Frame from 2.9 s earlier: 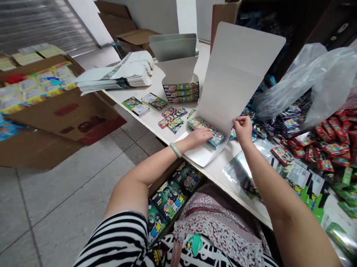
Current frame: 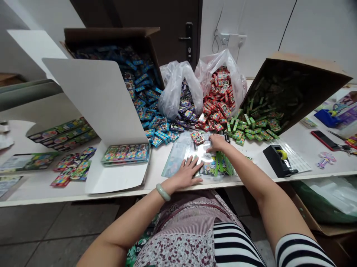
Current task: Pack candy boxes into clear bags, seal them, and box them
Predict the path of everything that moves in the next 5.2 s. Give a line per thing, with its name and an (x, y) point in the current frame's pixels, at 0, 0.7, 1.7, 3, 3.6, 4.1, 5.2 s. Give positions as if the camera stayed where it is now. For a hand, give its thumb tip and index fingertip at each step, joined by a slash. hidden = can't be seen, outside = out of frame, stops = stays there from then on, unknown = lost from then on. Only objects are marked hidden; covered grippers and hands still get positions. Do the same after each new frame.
clear bag with green-black printed card: (208, 158) (209, 158) (194, 169) (193, 177) (194, 179) (195, 179) (198, 178)
left hand: (202, 181)/(203, 164) (200, 157)/(204, 151) (187, 154)/(184, 144) (186, 162)/(186, 157) (188, 164)/(188, 166) (191, 166)/(191, 163) (194, 159)/(193, 157)
right hand: (208, 152)/(210, 141) (213, 153)/(212, 151) (200, 161)/(203, 161) (200, 161)/(199, 155) (196, 163)/(198, 165) (200, 162)/(199, 162) (248, 153)/(247, 151)

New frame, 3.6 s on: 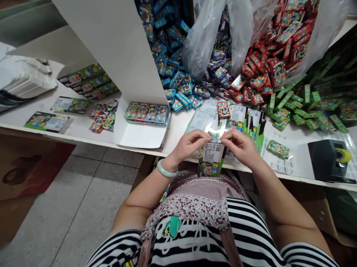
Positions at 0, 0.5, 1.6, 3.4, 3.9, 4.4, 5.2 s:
clear bag with green-black printed card: (212, 156) (214, 156) (216, 155) hidden hidden (211, 137) (217, 132)
left hand: (210, 140)/(209, 142) (213, 143)/(213, 139) (217, 134)/(216, 132) unknown
right hand: (220, 141)/(221, 143) (225, 141)/(224, 141) (283, 139)/(282, 137) unknown

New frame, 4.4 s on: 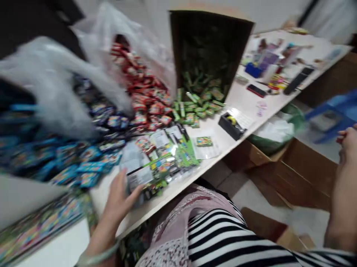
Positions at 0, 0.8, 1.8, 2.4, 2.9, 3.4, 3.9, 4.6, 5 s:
clear bag with green-black printed card: (150, 178) (150, 170) (148, 181) (149, 180) (155, 181) (157, 180) (150, 179) (129, 184) (138, 184)
green candy box: hidden (209, 110) (175, 156) (162, 173) (171, 168) (174, 167) hidden hidden hidden
red candy box: (145, 145) (145, 145) (145, 145) (145, 145) (145, 145) (145, 145) (145, 145) (133, 143) (150, 166)
left hand: (147, 181)/(130, 162) (152, 182)/(140, 162) (154, 197)/(134, 174) (156, 197)/(136, 173) (159, 201)/(144, 172) (160, 199)/(147, 172) (157, 195)/(139, 172) (142, 199)/(113, 182) (147, 201)/(122, 179)
right hand: (326, 110)/(323, 113) (204, 117)/(201, 115) (180, 164)/(174, 158) (172, 183)/(150, 170) (177, 177)/(159, 169) (177, 178)/(163, 165) (164, 183)/(153, 172) (143, 153)/(136, 147) (161, 171)/(151, 169)

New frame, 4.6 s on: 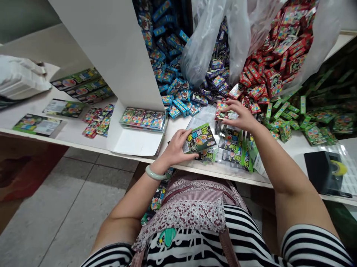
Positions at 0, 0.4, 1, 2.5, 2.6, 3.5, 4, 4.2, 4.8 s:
clear bag with green-black printed card: (200, 139) (205, 144) (210, 144) (196, 142) (196, 143) (208, 152) (201, 145) (198, 151) (188, 145)
red candy box: (222, 111) (228, 141) (231, 142) hidden hidden hidden hidden hidden hidden
purple candy box: hidden hidden hidden (229, 133) (229, 134) (228, 151) hidden hidden hidden
left hand: (198, 156)/(194, 128) (200, 161)/(201, 132) (204, 161)/(204, 132) (194, 160)/(190, 132) (195, 160)/(191, 132) (201, 168)/(204, 139) (199, 165)/(196, 135) (195, 173)/(191, 138) (188, 165)/(181, 134)
right hand: (223, 125)/(221, 115) (233, 153)/(227, 145) (226, 156)/(221, 134) (234, 122)/(232, 120) (234, 126)/(236, 118) (232, 160)/(221, 145) (225, 131)/(217, 126) (197, 113)/(195, 111) (205, 118)/(206, 112)

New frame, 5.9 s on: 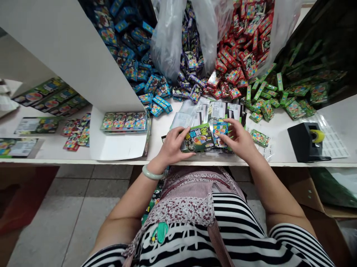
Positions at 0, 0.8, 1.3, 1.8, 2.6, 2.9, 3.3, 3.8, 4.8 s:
clear bag with green-black printed card: (198, 138) (200, 147) (213, 154) (214, 160) (193, 162) (194, 162) (200, 158) (203, 155) (196, 157)
blue candy box: (220, 133) (207, 127) hidden hidden hidden hidden hidden hidden hidden
left hand: (195, 154)/(192, 127) (197, 145)/(191, 125) unknown
right hand: (219, 135)/(222, 121) (212, 134)/(215, 120) (211, 136)/(212, 138) (207, 138)/(213, 137) (201, 145)/(199, 144) (202, 145)/(200, 143) (204, 141)/(202, 141) (266, 124)/(264, 123) (195, 136)/(201, 136)

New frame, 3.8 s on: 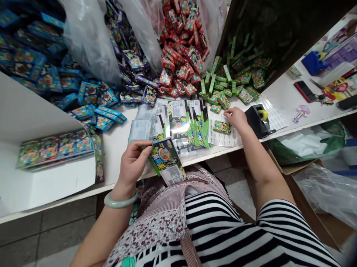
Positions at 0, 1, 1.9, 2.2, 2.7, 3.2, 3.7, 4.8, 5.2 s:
clear bag with green-black printed card: (167, 161) (153, 168) (152, 170) (155, 169) (140, 165) (34, 155) (41, 148) stops
blue candy box: hidden hidden hidden hidden (149, 145) (80, 144) (75, 140) stops
clear bag with green-black printed card: hidden hidden hidden hidden hidden (149, 145) (149, 145) (140, 139) (142, 133)
left hand: (152, 147)/(150, 145) (151, 146)/(153, 148) (149, 143)/(151, 148) (158, 145)/(152, 146) (131, 175)/(138, 162) (58, 159)/(61, 143) (156, 152)/(138, 139) (125, 138)/(133, 129) (133, 139)/(137, 131)
right hand: (226, 114)/(225, 114) (150, 144)/(159, 141) (151, 142)/(157, 141) (154, 141)/(158, 140) (155, 137)/(158, 134) (160, 134)/(165, 134) (151, 131)/(145, 124) (135, 126)/(143, 124) (133, 124)/(139, 129)

